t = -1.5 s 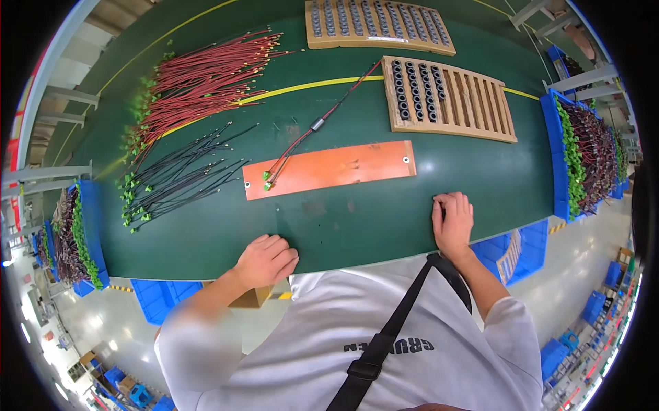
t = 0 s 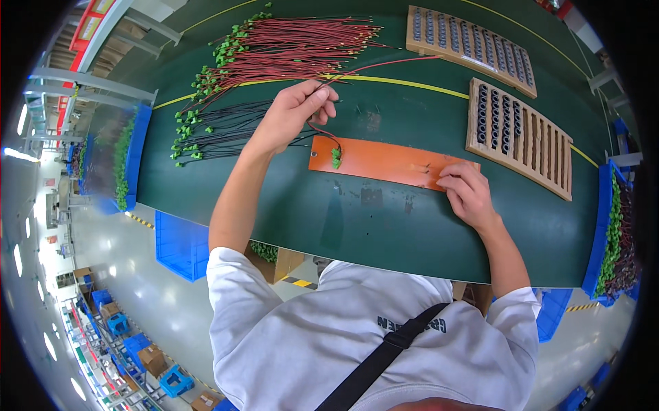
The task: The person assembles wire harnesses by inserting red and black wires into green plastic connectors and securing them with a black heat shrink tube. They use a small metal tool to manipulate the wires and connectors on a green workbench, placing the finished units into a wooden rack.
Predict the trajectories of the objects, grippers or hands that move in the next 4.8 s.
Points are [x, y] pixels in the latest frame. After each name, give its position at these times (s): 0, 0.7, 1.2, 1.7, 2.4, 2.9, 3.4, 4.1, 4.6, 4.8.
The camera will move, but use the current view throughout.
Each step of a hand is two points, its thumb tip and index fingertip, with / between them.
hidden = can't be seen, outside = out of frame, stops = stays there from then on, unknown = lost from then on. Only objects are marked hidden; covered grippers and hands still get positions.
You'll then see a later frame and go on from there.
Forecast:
red and black wire harness with ferrite core and green connectors: [317, 95] [401, 152] [401, 153] [401, 155] [437, 139] [377, 161] [386, 153] [400, 149] stops
left hand: [326, 90]/[333, 100] [352, 160]/[365, 119] [334, 162]/[341, 141] [391, 165]/[399, 148] [418, 148]/[445, 147] [398, 112]/[428, 97] [324, 99]/[336, 86] [374, 137]/[377, 127] [374, 143]/[372, 131] [374, 144]/[371, 132]
right hand: [448, 184]/[445, 181] [453, 158]/[441, 160] [457, 162]/[448, 159] [464, 162]/[450, 158] [421, 156]/[417, 156] [380, 169]/[391, 160] [397, 151]/[393, 141] [412, 144]/[406, 143] stops

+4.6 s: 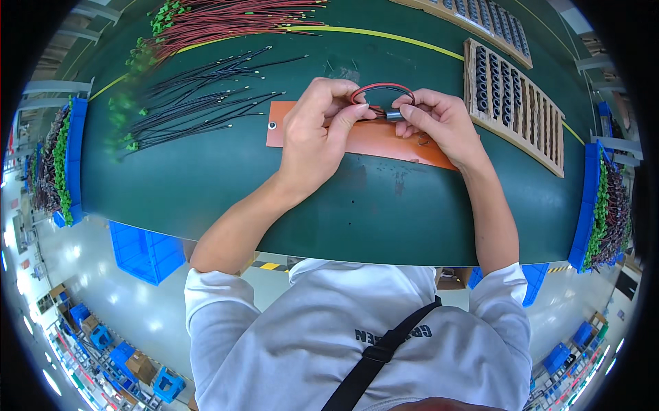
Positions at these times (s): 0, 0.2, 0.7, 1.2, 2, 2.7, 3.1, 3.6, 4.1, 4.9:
red and black wire harness with ferrite core and green connectors: [393, 115] [393, 114] [392, 115] [393, 115] [393, 114] [391, 112] [391, 115] [385, 107] [392, 130] [396, 138]
left hand: [356, 107]/[353, 91] [356, 108]/[352, 92] [361, 117]/[353, 104] [361, 117]/[349, 106] [360, 113]/[347, 106] [362, 116]/[354, 117] [371, 120]/[363, 116] [372, 115]/[366, 110] [383, 134]/[389, 110] [394, 131]/[396, 132]
right hand: [403, 109]/[394, 107] [402, 108]/[394, 107] [402, 109]/[394, 107] [402, 108]/[394, 107] [403, 107]/[394, 106] [404, 108]/[393, 106] [402, 108]/[400, 101] [403, 112]/[392, 96] [451, 142]/[444, 133] [427, 135]/[424, 133]

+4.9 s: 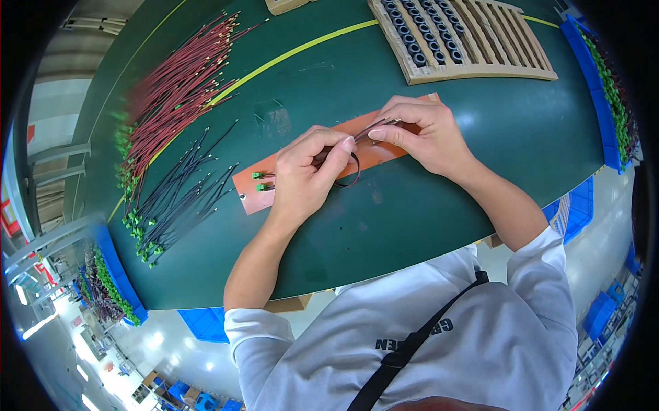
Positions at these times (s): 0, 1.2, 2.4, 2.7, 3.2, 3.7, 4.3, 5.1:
red and black wire harness with ferrite core and green connectors: [348, 150] [351, 155] [348, 149] [358, 144] stops
left hand: [344, 144]/[349, 142] [351, 148]/[355, 147] [340, 155]/[334, 149] [352, 149]/[350, 132] [359, 149]/[356, 126] [346, 157]/[347, 135] [346, 160]/[345, 144] [342, 154]/[341, 142]
right hand: [374, 132]/[372, 129] [372, 135]/[379, 136] [383, 140]/[391, 137] [388, 138]/[397, 136] [421, 119]/[436, 127] [414, 123]/[427, 127] [392, 130]/[401, 130] [390, 131]/[400, 130]

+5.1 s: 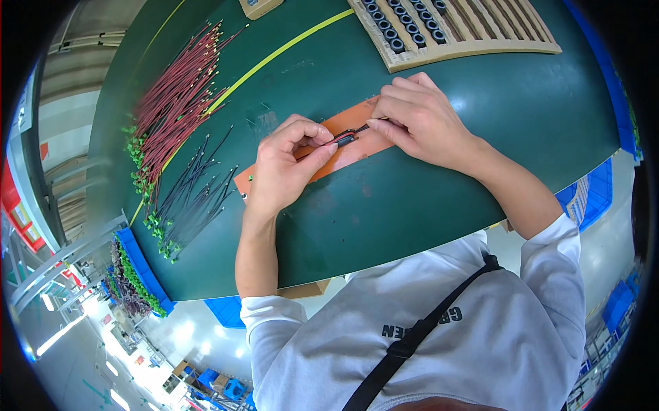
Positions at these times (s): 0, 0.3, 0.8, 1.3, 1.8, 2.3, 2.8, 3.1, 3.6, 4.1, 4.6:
red and black wire harness with ferrite core and green connectors: [344, 139] [344, 137] [342, 139] [343, 139] [342, 139] [347, 138] [342, 138] [372, 128] [346, 139] [350, 134] [387, 120]
left hand: [331, 149]/[328, 138] [328, 148]/[333, 140] [322, 148]/[321, 143] [327, 150]/[325, 144] [339, 147]/[331, 133] [340, 147]/[338, 133] [344, 113]/[346, 100] [383, 124]/[385, 123] [388, 108]/[390, 118] [385, 101]/[384, 113] [387, 109]/[382, 122]
right hand: [376, 122]/[386, 120] [377, 122]/[386, 120] [378, 122]/[388, 120] [387, 118]/[399, 119] [397, 116]/[407, 114] [406, 110]/[418, 111] [406, 110]/[420, 112] [404, 113]/[420, 115] [401, 107]/[415, 107] [386, 95]/[406, 99] [391, 101]/[411, 109]

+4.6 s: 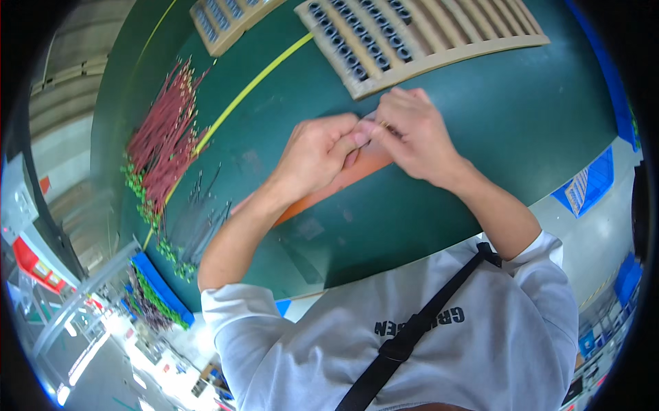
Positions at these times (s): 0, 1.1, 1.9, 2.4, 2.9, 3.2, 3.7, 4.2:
red and black wire harness with ferrite core and green connectors: [362, 144] [317, 169] [309, 176] [311, 177] [315, 179] [314, 178] [316, 174] [317, 173]
left hand: [362, 132]/[359, 144] [326, 170]/[319, 151] [325, 177]/[320, 152] [325, 181]/[322, 159] [327, 177]/[318, 157] [325, 179]/[317, 162] [331, 178]/[318, 158] [329, 177]/[319, 155]
right hand: [364, 127]/[387, 130] [345, 122]/[340, 129] [353, 139]/[339, 146] [355, 127]/[344, 140] [358, 125]/[344, 142] [359, 131]/[344, 146] [364, 119]/[350, 131] [330, 168]/[319, 159]

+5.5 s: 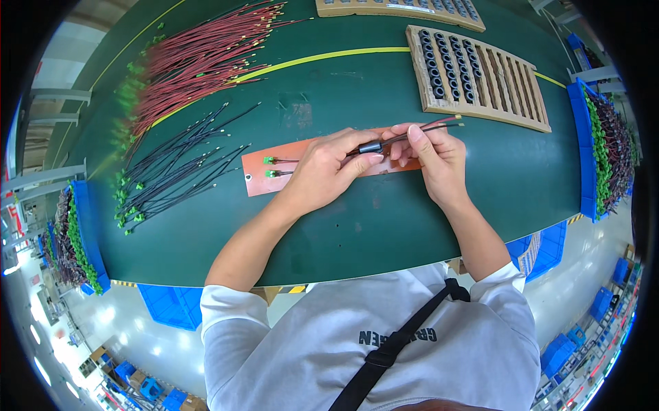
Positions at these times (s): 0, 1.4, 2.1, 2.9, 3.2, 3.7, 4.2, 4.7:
red and black wire harness with ferrite core and green connectors: [370, 147] [367, 150] [357, 142] [358, 142] [360, 144] [363, 146] [412, 116] [423, 114]
half-filled slotted tray of black ferrite cores: [480, 76] [480, 76] [487, 80] [457, 62] stops
left hand: [375, 159]/[378, 138] [362, 158]/[361, 148] [358, 151]/[344, 152] [359, 149]/[354, 142] [354, 149]/[351, 140] [355, 154]/[344, 150] [352, 165]/[354, 150] [361, 160]/[367, 149]
right hand: [412, 127]/[391, 134] [409, 141]/[389, 140] [486, 102]/[505, 82] [374, 152]/[353, 135] [369, 151]/[351, 135] [376, 147]/[360, 138] [430, 98]/[397, 104] [447, 93]/[411, 93]

